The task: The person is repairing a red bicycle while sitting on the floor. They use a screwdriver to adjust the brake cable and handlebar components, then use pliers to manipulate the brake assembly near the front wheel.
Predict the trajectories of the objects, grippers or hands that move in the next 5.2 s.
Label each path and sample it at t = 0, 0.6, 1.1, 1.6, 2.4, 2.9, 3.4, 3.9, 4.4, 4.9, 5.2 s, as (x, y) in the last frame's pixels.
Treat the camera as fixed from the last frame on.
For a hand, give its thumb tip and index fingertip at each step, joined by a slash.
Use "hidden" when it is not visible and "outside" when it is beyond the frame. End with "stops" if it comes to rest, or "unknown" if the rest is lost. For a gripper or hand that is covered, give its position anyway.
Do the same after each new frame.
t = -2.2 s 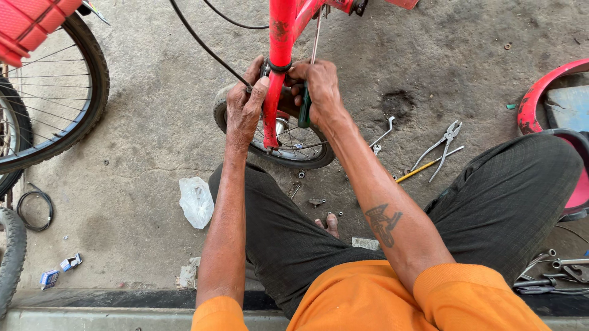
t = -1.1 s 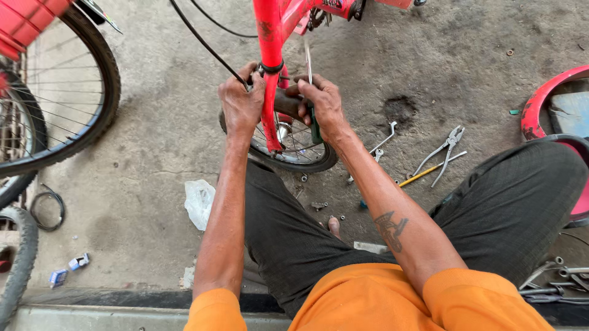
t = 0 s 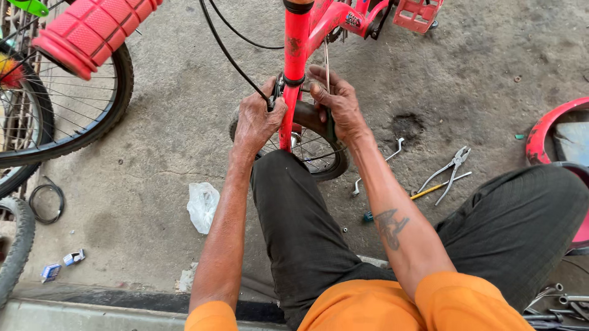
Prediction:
red bicycle: (294, 64) (304, 73) (303, 73) (309, 75) (311, 72) (311, 68) (314, 69) (313, 71) stops
green-handled screwdriver: (329, 99) (335, 100) (333, 102) (336, 109) (328, 101) (327, 100) (328, 102) (335, 104) (326, 103) (338, 107) (344, 100)
left hand: (280, 98)/(276, 76) (261, 102)/(273, 80) (295, 82)/(293, 93) (297, 84)/(293, 92) (298, 76)/(296, 85) (297, 72)/(294, 86) (301, 76)/(298, 88) stops
right hand: (313, 86)/(310, 69) (312, 104)/(304, 80) (307, 106)/(310, 83) (321, 90)/(313, 101) (317, 95)/(318, 95) (315, 89)/(319, 90) (318, 87)/(317, 92) (320, 90)/(322, 90) (313, 97)/(317, 93) (328, 98)/(327, 91) (336, 92)/(335, 80)

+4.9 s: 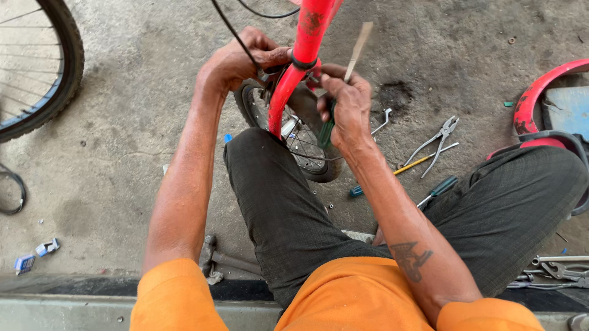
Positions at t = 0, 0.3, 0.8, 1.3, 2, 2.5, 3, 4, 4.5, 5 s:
green-handled screwdriver: (341, 94) (348, 85) (349, 81) (354, 82) (357, 88) (371, 71) (387, 52) stops
right hand: (327, 79)/(325, 69) (336, 72)/(334, 56) (336, 72)/(333, 56) (339, 68)/(334, 55) (339, 73)/(332, 59) (355, 85)/(350, 82) (337, 72)/(324, 76) (318, 76)/(312, 76) (307, 82)/(309, 80) (310, 85)/(314, 78)

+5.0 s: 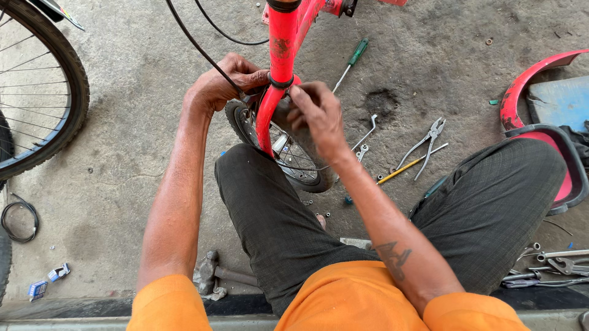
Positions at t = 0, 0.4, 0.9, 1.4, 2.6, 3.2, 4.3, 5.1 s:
left hand: (273, 75)/(273, 87) (274, 75)/(274, 85) (277, 77)/(275, 91) (281, 82)/(275, 99) stops
right hand: (292, 100)/(295, 92) (293, 93)/(294, 95) (292, 98)/(295, 96) (297, 107)/(301, 100) (307, 102)/(302, 95) (300, 99)/(298, 96) (295, 102)/(300, 95) (301, 98)/(306, 90)

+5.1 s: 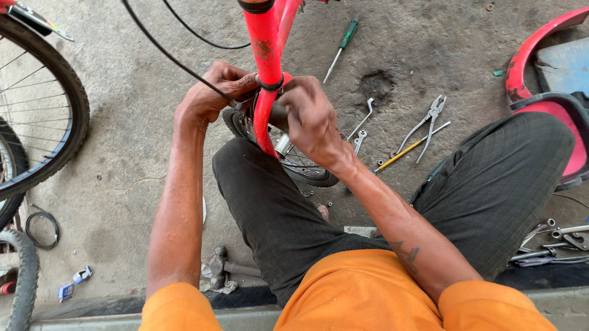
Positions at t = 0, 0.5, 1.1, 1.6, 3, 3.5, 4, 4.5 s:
red bicycle: (269, 68) (268, 68) (264, 70) (261, 68) (270, 67) (281, 60) (291, 54) (314, 54)
brake caliper with cable: (243, 103) (241, 103) (238, 106) (235, 104) (203, 92) (199, 89) (216, 91) (250, 131)
left hand: (264, 76)/(262, 95) (264, 76)/(262, 94) (257, 78)/(261, 91) (254, 75)/(260, 88) (202, 71)/(212, 79) (182, 68)/(205, 72) (220, 77)/(224, 83) (248, 110)/(249, 113)
right hand: (285, 94)/(290, 85) (298, 84)/(289, 86) (342, 137)/(326, 103) (365, 135)/(345, 104) (356, 3)/outside unknown

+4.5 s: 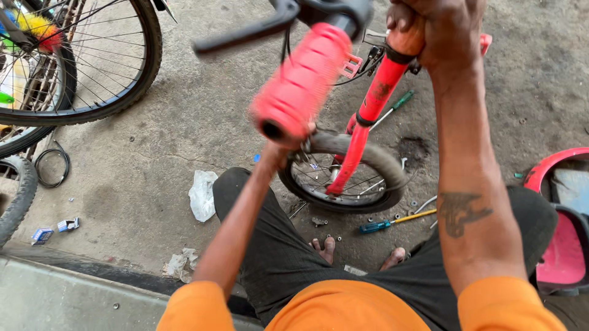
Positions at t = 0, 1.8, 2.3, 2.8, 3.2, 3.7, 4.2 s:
red bicycle: (373, 106) hidden (372, 107) (367, 102) (329, 74) (332, 81) (318, 75)
brake caliper with cable: (304, 143) (293, 157) (296, 125) (294, 140) (241, 151) (222, 139) (283, 160)
left hand: (310, 126)/(309, 128) (288, 141)/(303, 146) (303, 127)/(307, 121) (298, 127)/(292, 135) (254, 140)/(254, 150) (229, 129)/(245, 147) (254, 141)/(300, 143)

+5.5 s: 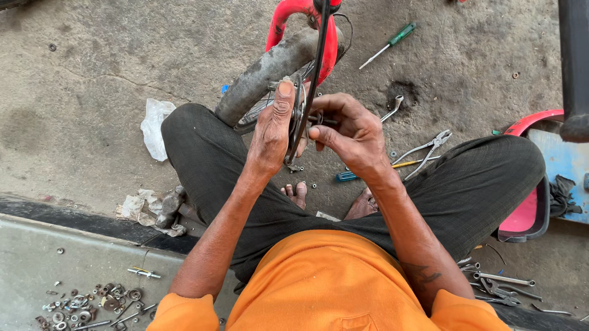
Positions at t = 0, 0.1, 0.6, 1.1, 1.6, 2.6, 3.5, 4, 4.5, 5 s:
brake caliper with cable: (299, 115) (300, 115) (297, 113) (299, 114) (301, 116) (294, 116) (310, 122) (310, 125) (307, 127) (305, 127)
left hand: (278, 89)/(312, 87) (280, 86)/(314, 86) (279, 85)/(306, 84) (283, 87)/(306, 84) (287, 86)/(311, 87) (264, 77)/(331, 95) (308, 89)/(337, 105) (315, 92)/(337, 103) (317, 95)/(337, 104) (314, 90)/(334, 102)
right hand: (313, 134)/(313, 107) (312, 132)/(311, 109) (325, 130)/(313, 103) (315, 131)/(313, 106) (320, 131)/(321, 107) (305, 136)/(314, 112) (324, 137)/(331, 131) (322, 139)/(334, 127) (329, 139)/(337, 130) (338, 142)/(345, 139)

